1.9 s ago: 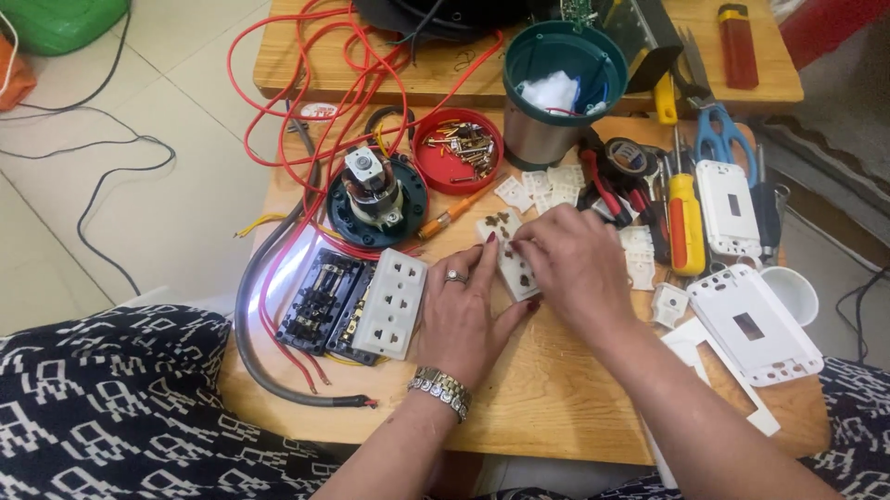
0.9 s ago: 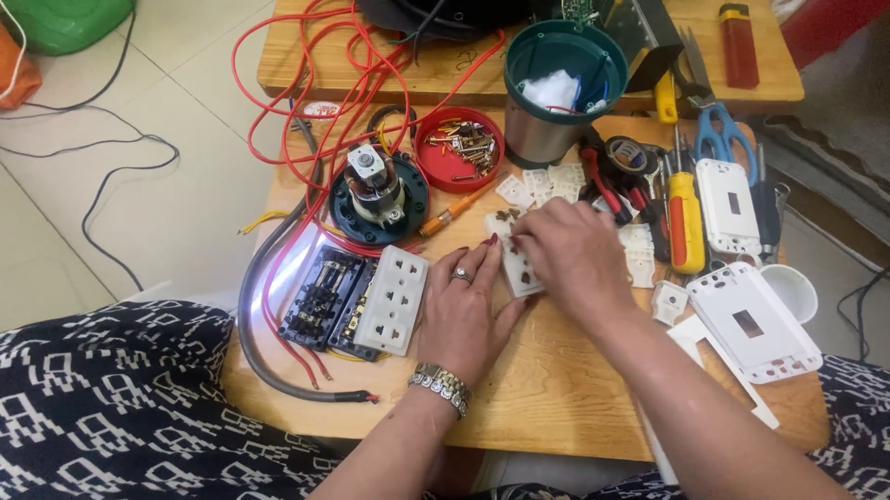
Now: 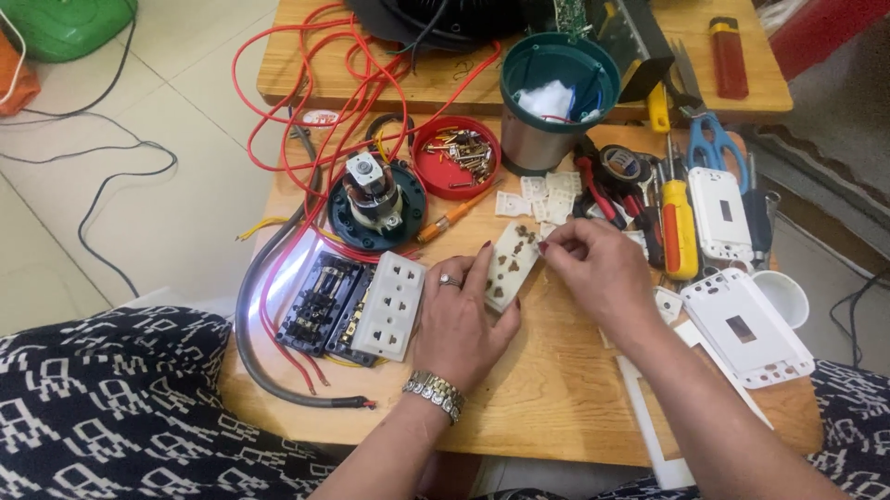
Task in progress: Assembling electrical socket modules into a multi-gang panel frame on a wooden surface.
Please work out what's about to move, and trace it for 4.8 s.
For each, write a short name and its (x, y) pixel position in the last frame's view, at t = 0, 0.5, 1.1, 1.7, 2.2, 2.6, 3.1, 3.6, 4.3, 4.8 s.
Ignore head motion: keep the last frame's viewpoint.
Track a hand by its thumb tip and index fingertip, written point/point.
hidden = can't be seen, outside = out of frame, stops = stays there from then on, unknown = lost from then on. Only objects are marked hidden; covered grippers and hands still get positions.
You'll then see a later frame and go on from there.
small grayish-white cleaning wad: (541, 247) (511, 253) (505, 248) (523, 260) (531, 269) (528, 267) hidden hidden hidden hidden
right hand: (545, 253)/(551, 250) (518, 257)/(520, 252) (514, 254)/(515, 251) (531, 265)/(528, 254) (533, 272)/(535, 267) (535, 271)/(535, 265) (527, 265)/(526, 256) (517, 255)/(517, 247) (522, 259)/(524, 253) (516, 258)/(516, 245)

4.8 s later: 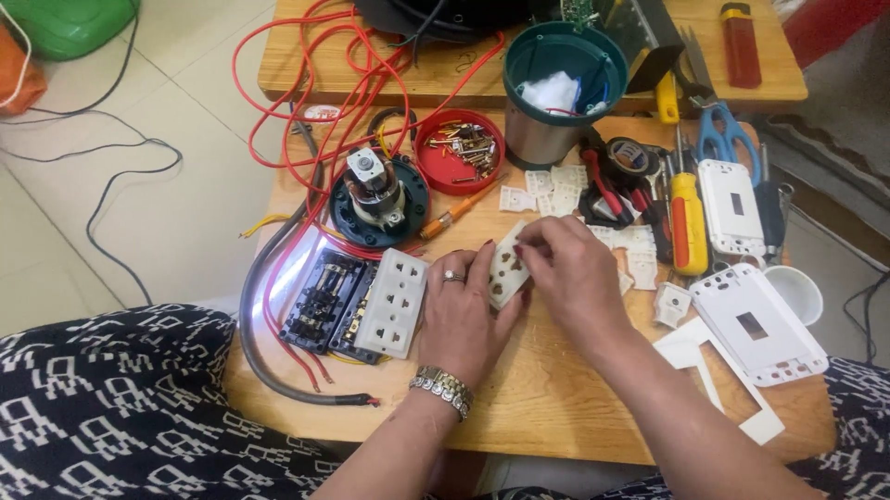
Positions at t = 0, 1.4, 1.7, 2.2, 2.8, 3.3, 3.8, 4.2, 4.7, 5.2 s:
small grayish-white cleaning wad: hidden (527, 255) (528, 258) (529, 264) (531, 270) (529, 277) (538, 272) (546, 268) (556, 263) hidden
left hand: (519, 295)/(489, 243) (517, 300)/(489, 245) (517, 301)/(490, 247) (517, 299)/(491, 247) (535, 310)/(487, 241) (523, 305)/(501, 241) stops
right hand: (521, 253)/(521, 240) (538, 261)/(529, 255) (517, 245)/(512, 242) (504, 239)/(502, 235) (539, 269)/(536, 263) (531, 283)/(533, 281) (514, 259)/(515, 255) (529, 264)/(528, 260) (560, 261)/(562, 260) (540, 277)/(535, 270)

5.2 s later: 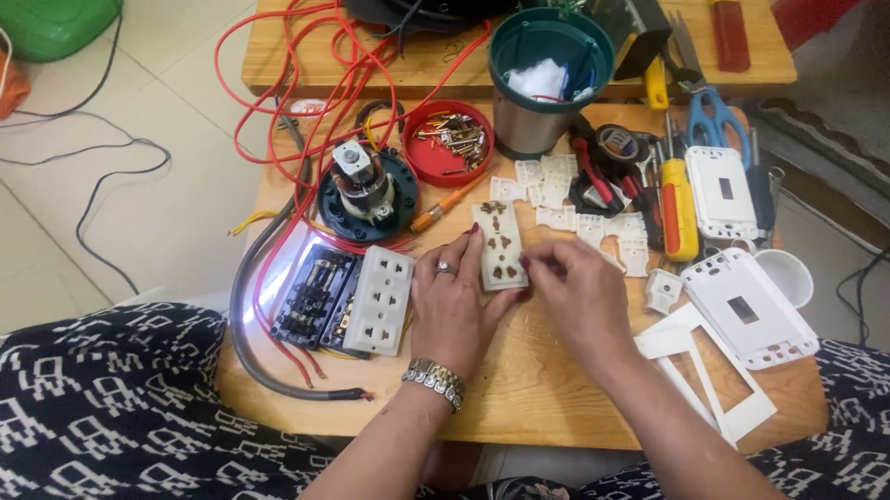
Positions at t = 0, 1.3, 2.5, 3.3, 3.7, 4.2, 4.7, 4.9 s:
small grayish-white cleaning wad: hidden (528, 278) hidden hidden hidden (543, 252) (541, 245) (548, 243)
white rectangular panel frame: (661, 408) (661, 408) (678, 411) (672, 404) (669, 401) (685, 419) (689, 410) (689, 410)
left hand: (518, 295)/(478, 232) (520, 294)/(478, 232) (516, 292)/(478, 236) (515, 289)/(500, 231) (512, 282)/(501, 240) (520, 293)/(516, 250) (534, 287)/(516, 239) (528, 282)/(522, 236)
right hand: (529, 266)/(525, 260) (535, 284)/(532, 277) (522, 240)/(521, 234) (526, 246)/(524, 233) (536, 263)/(533, 258) (543, 255)/(541, 251) (551, 253)/(545, 241) (555, 248)/(551, 238)

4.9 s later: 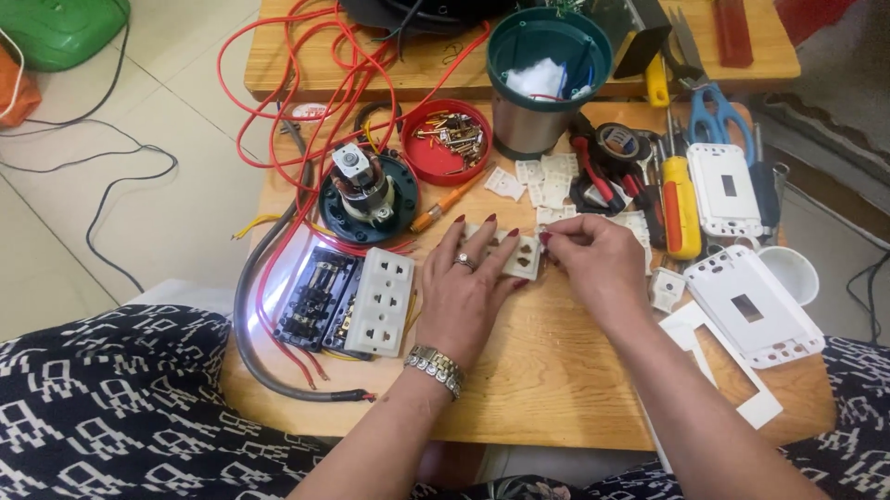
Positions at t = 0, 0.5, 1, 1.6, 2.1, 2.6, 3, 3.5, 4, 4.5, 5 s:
small grayish-white cleaning wad: (542, 242) hidden hidden (541, 272) (542, 264) (542, 257) (542, 250) (526, 278) (545, 266) (537, 241) (536, 238)
left hand: (523, 281)/(516, 235) (520, 277)/(518, 231) (520, 278)/(517, 235) (523, 275)/(517, 233) (523, 275)/(517, 231) (520, 276)/(517, 232) (521, 278)/(518, 235) (516, 276)/(511, 233) (518, 276)/(501, 222) stops
right hand: (550, 246)/(546, 236) (547, 255)/(541, 244) (550, 255)/(541, 250) (554, 270)/(550, 263) (551, 264)/(551, 255) (547, 257)/(546, 249) (545, 249)/(544, 244) (535, 274)/(533, 266) (553, 266)/(550, 256) (541, 241)/(539, 231) (542, 241)/(542, 232)

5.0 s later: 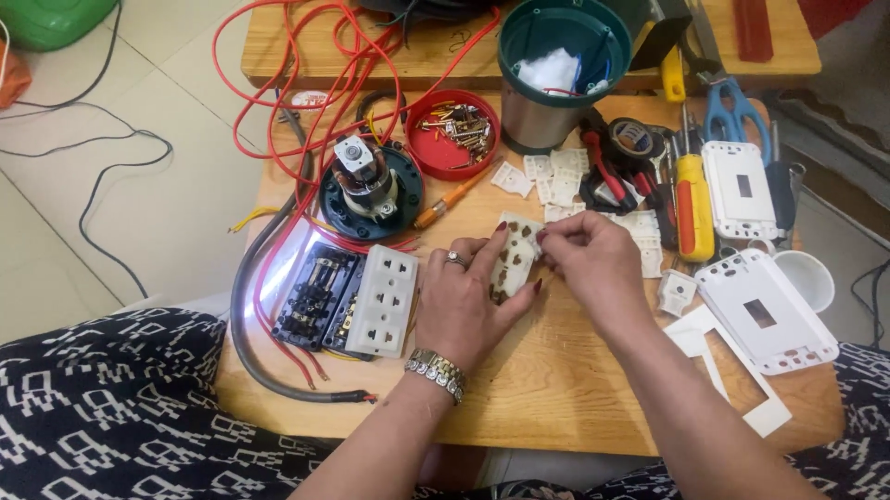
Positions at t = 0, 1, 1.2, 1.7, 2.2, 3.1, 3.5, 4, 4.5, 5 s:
small grayish-white cleaning wad: (541, 244) (547, 236) (542, 248) (546, 240) (543, 230) (540, 253) (530, 230) (530, 233) (566, 223) (549, 234)
right hand: (547, 248)/(547, 238) (555, 240)/(559, 225) (549, 245)/(550, 235) (553, 239)/(553, 228) (555, 235)/(554, 206) (556, 255)/(546, 248) (544, 232)/(543, 228) (541, 236)/(545, 233) (579, 223)/(578, 216) (561, 235)/(557, 226)

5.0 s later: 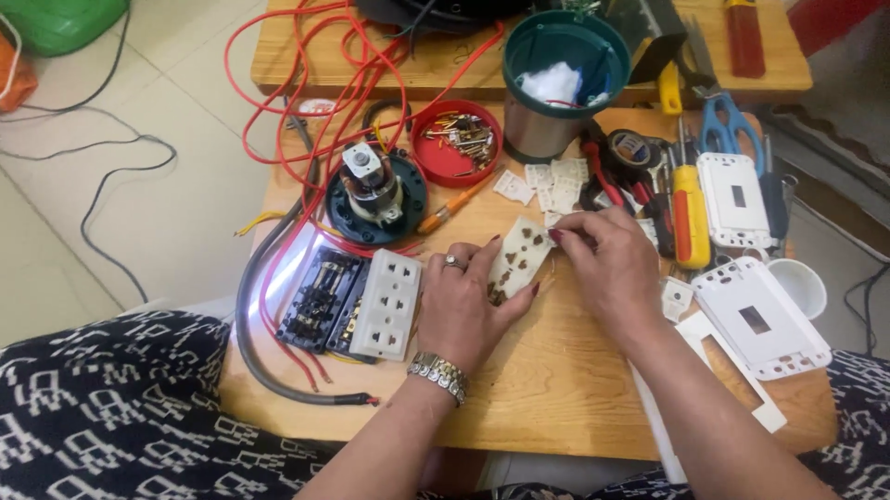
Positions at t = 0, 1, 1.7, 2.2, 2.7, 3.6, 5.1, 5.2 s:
small grayish-white cleaning wad: (551, 237) (543, 239) hidden hidden hidden hidden (525, 252) (534, 264)
left hand: (532, 291)/(495, 245) (531, 293)/(495, 248) (517, 280)/(485, 217) (513, 284)/(476, 211) (514, 287)/(477, 212) (510, 284)/(481, 219) stops
right hand: (562, 238)/(559, 229) (554, 242)/(551, 238) (552, 227)/(550, 221) (515, 231)/(511, 231) (526, 228)/(525, 225) (533, 273)/(530, 268) (533, 248)/(528, 243) (545, 262)/(539, 256)

